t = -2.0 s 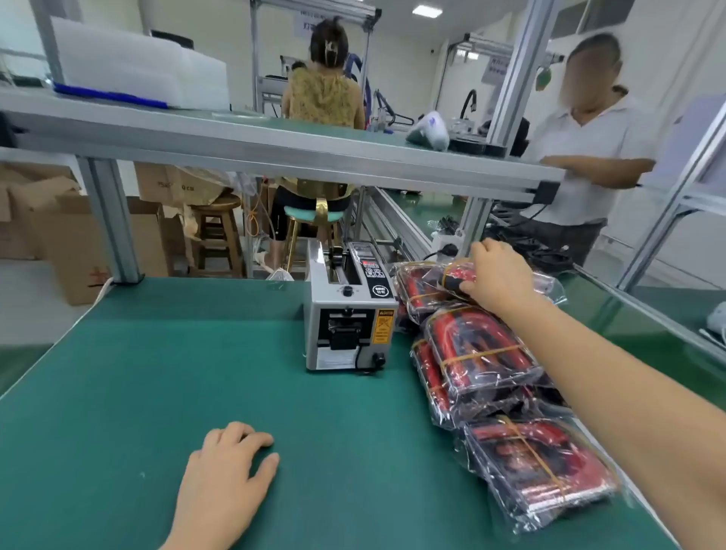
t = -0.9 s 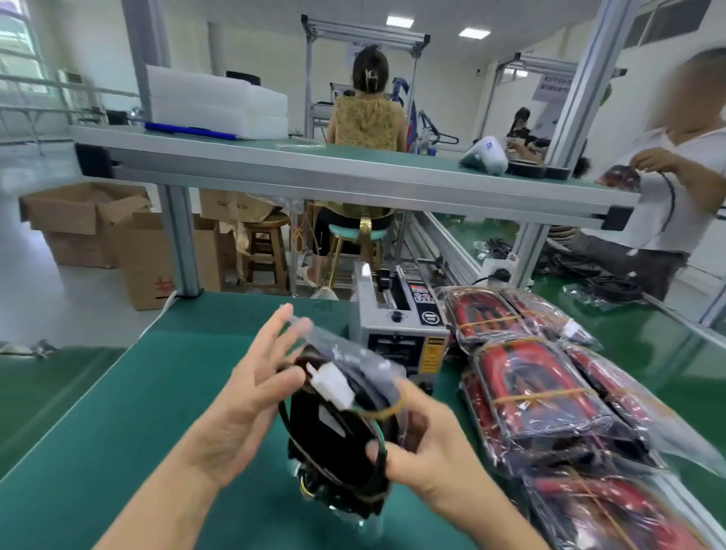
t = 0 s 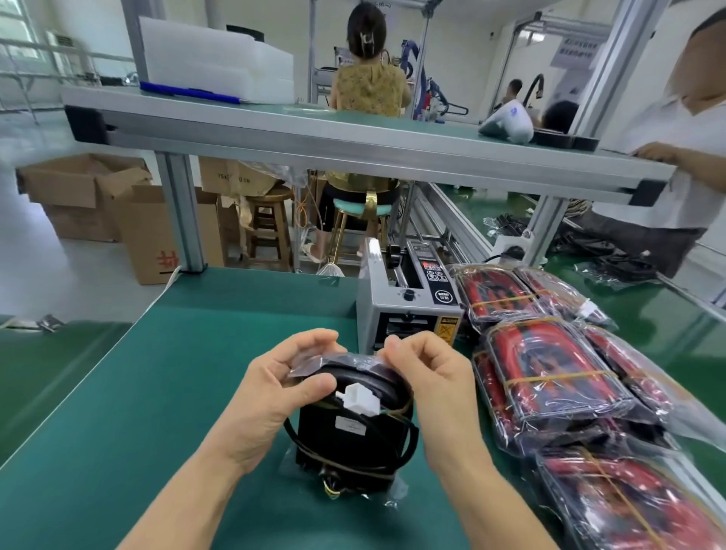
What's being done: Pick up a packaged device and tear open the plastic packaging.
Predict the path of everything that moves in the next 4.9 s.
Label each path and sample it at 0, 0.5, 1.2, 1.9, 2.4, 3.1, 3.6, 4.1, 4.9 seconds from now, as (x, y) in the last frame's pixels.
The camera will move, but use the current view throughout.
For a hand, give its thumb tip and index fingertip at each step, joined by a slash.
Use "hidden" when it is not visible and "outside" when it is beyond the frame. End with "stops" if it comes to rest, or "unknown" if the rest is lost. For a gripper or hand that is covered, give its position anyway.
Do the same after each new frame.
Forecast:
red and black device in clear plastic bag: (352, 423) (375, 389) (346, 412) (344, 404) (346, 399) (346, 384) (349, 387) (349, 388) (349, 370)
left hand: (340, 390)/(337, 342) (350, 335)/(348, 326) (356, 416)/(352, 306) (375, 417)/(353, 341) (375, 418)/(356, 331) (367, 398)/(348, 339) (362, 386)/(358, 341) (352, 383)/(337, 332) (354, 355)/(352, 345)
right hand: (382, 341)/(390, 373) (336, 402)/(409, 336) (358, 348)/(358, 351) (365, 376)/(371, 360) (352, 349)/(359, 362) (391, 358)/(399, 356) (354, 335)/(348, 334) (355, 340)/(364, 345) (370, 379)/(365, 346)

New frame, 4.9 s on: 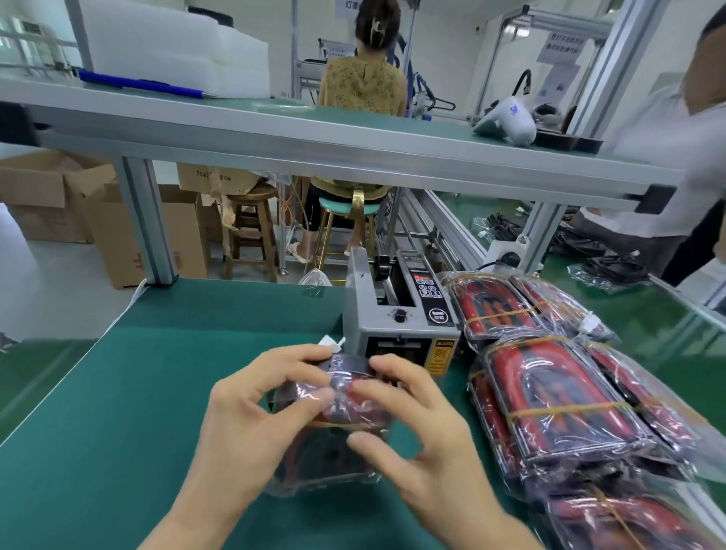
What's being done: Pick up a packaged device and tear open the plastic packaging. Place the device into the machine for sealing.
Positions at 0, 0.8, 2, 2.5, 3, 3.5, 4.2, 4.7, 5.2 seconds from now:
red and black device in clear plastic bag: (331, 422) (328, 429) (319, 421) (317, 420) (315, 420) (311, 424) (313, 427) (319, 420) (320, 431)
small piece of black tape: hidden hidden hidden hidden (369, 356) (322, 377) (326, 379) (359, 375) hidden
left hand: (337, 406)/(333, 393) (345, 415)/(321, 369) (334, 408)/(302, 398) (335, 409)/(303, 396) (336, 402)/(306, 379) (333, 415)/(303, 387) (337, 415)/(317, 385) (329, 415)/(322, 390) (315, 417)/(319, 372)
right hand: (356, 431)/(350, 389) (418, 365)/(412, 368) (402, 358)/(403, 358) (402, 358)/(411, 366) (365, 359)/(357, 365) (326, 372)/(312, 384) (330, 382)/(322, 405) (356, 366)/(362, 366) (334, 418)/(345, 369)

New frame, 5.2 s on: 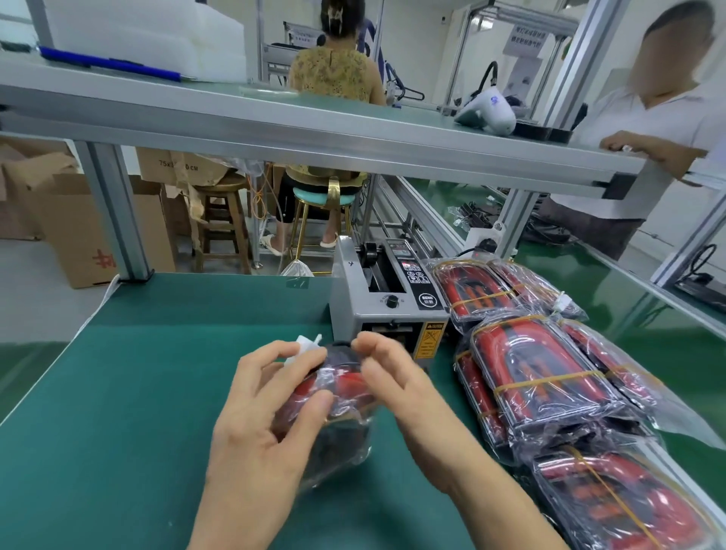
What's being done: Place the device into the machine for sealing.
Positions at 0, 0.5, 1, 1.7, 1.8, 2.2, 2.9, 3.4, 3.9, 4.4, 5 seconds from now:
red and black device in clear plastic bag: (329, 414) (328, 428) (342, 454) (338, 446) (338, 447) (339, 440) (351, 438) (340, 436) (342, 435) (334, 431) (337, 441)
left hand: (325, 401)/(328, 357) (274, 443)/(269, 390) (322, 472)/(324, 425) (319, 469)/(304, 436) (319, 468)/(302, 439) (319, 461)/(314, 427) (321, 460)/(316, 439) (313, 461)/(305, 444) (304, 459)/(310, 435) (301, 462)/(304, 438) (322, 463)/(325, 436)
right hand: (341, 401)/(346, 354) (343, 453)/(337, 387) (337, 451)/(332, 431) (337, 437)/(339, 434) (336, 426)/(337, 424) (346, 428)/(344, 438) (404, 344)/(404, 345) (398, 347)/(401, 351) (395, 344)/(400, 348) (392, 338)/(400, 347) (341, 395)/(341, 405)

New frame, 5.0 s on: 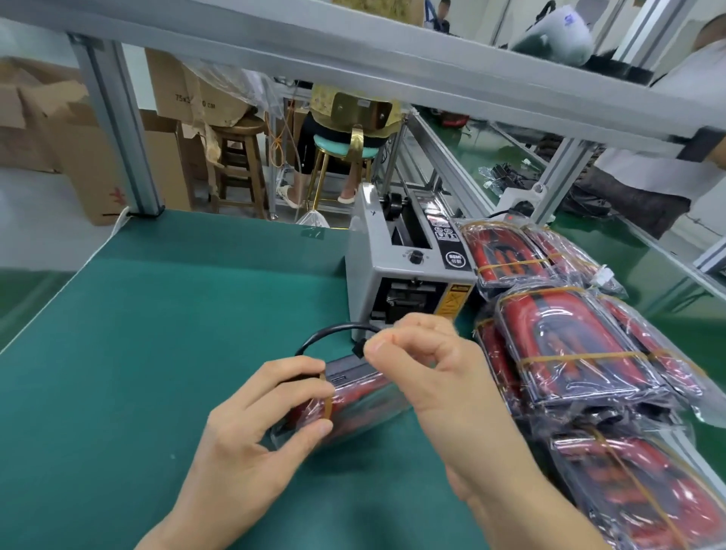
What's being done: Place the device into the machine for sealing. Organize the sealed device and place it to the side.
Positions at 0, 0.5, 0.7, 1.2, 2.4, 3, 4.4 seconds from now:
small piece of black tape: (360, 348) (339, 379) (332, 387) (342, 392) (343, 395) (344, 394) (354, 378)
left hand: (328, 420)/(334, 393) (328, 426)/(335, 399) (327, 420)/(333, 397) (328, 425)/(332, 402) (332, 421)/(334, 395) (334, 429)/(345, 394) (328, 433)/(338, 410)
right hand: (354, 352)/(354, 362) (336, 385)/(330, 390) (332, 393)/(326, 397) (346, 390)/(337, 390) (342, 394)/(342, 414) (344, 398)/(352, 399) (348, 370)/(359, 393)

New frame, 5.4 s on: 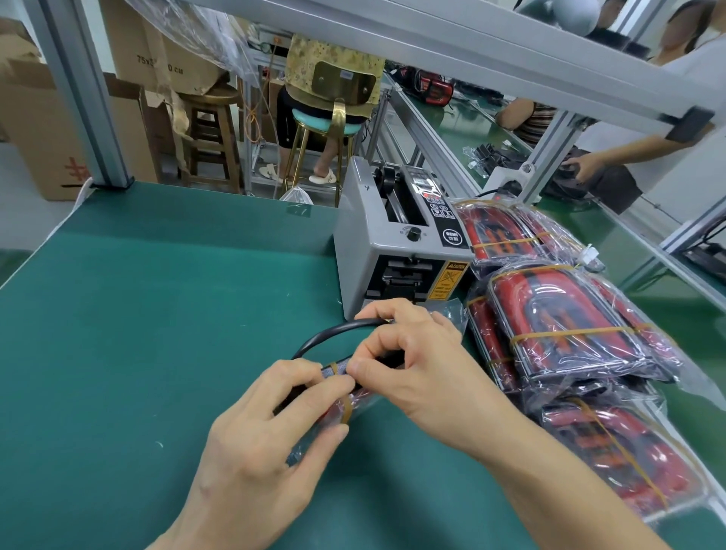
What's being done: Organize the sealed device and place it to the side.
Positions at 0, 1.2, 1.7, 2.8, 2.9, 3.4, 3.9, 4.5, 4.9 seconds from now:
red and black device in clear plastic bag: (361, 380) (364, 379) (367, 385) (336, 387) (331, 385) (320, 374) (320, 377) (314, 374) (318, 405)
small piece of black tape: hidden hidden hidden hidden hidden hidden hidden (420, 282) (433, 358)
left hand: (340, 414)/(347, 376) (340, 414)/(352, 389) (343, 413)/(351, 388) (400, 416)/(400, 357) (397, 407)/(397, 360) (390, 379)/(398, 364) (383, 382)/(387, 378) (348, 414)/(386, 377) (359, 450)/(402, 410)
right hand: (343, 361)/(356, 389) (381, 361)/(367, 339) (358, 364)/(346, 379) (435, 373)/(431, 352) (442, 365)/(445, 369) (419, 368)/(408, 363) (414, 277)/(415, 282) (417, 285)/(435, 295) (418, 369)/(423, 363)

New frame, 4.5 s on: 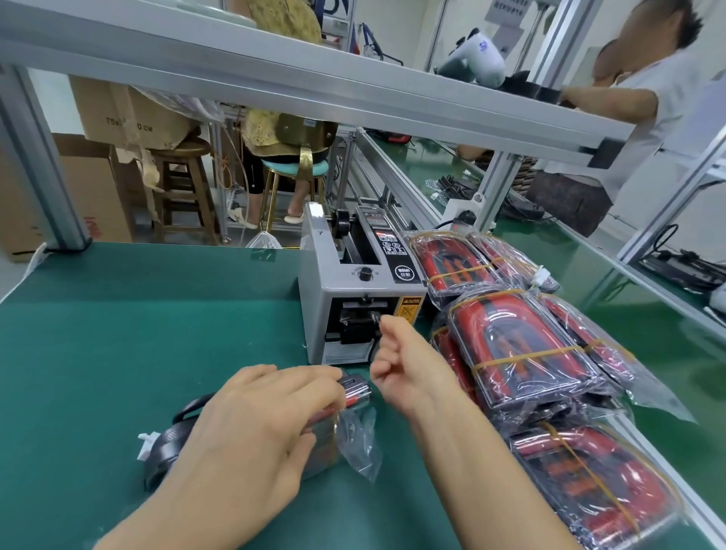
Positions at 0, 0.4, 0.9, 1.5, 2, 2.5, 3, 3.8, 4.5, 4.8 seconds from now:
red and black device in clear plastic bag: (263, 431) (268, 465) (268, 468) (266, 473) stops
small piece of black tape: (375, 320) (376, 404) (373, 404) (367, 409) (366, 408) (363, 407) (362, 407) (361, 406) (365, 408) (366, 411)
left hand: (304, 470)/(336, 427) (316, 509)/(354, 460) (318, 492)/(346, 442) (318, 501)/(347, 449) (314, 496)/(345, 438) (316, 498)/(351, 426) (315, 496)/(357, 423) (312, 493)/(347, 426) (318, 493)/(358, 422) (315, 498)/(360, 431)
right hand: (374, 323)/(390, 332) (360, 417)/(366, 409) (369, 396)/(374, 419) (366, 407)/(367, 423) (367, 403)/(367, 415) (362, 401)/(362, 411) (365, 408)/(369, 427) (362, 406)/(359, 421) (363, 406)/(361, 418) (371, 410)/(372, 416)

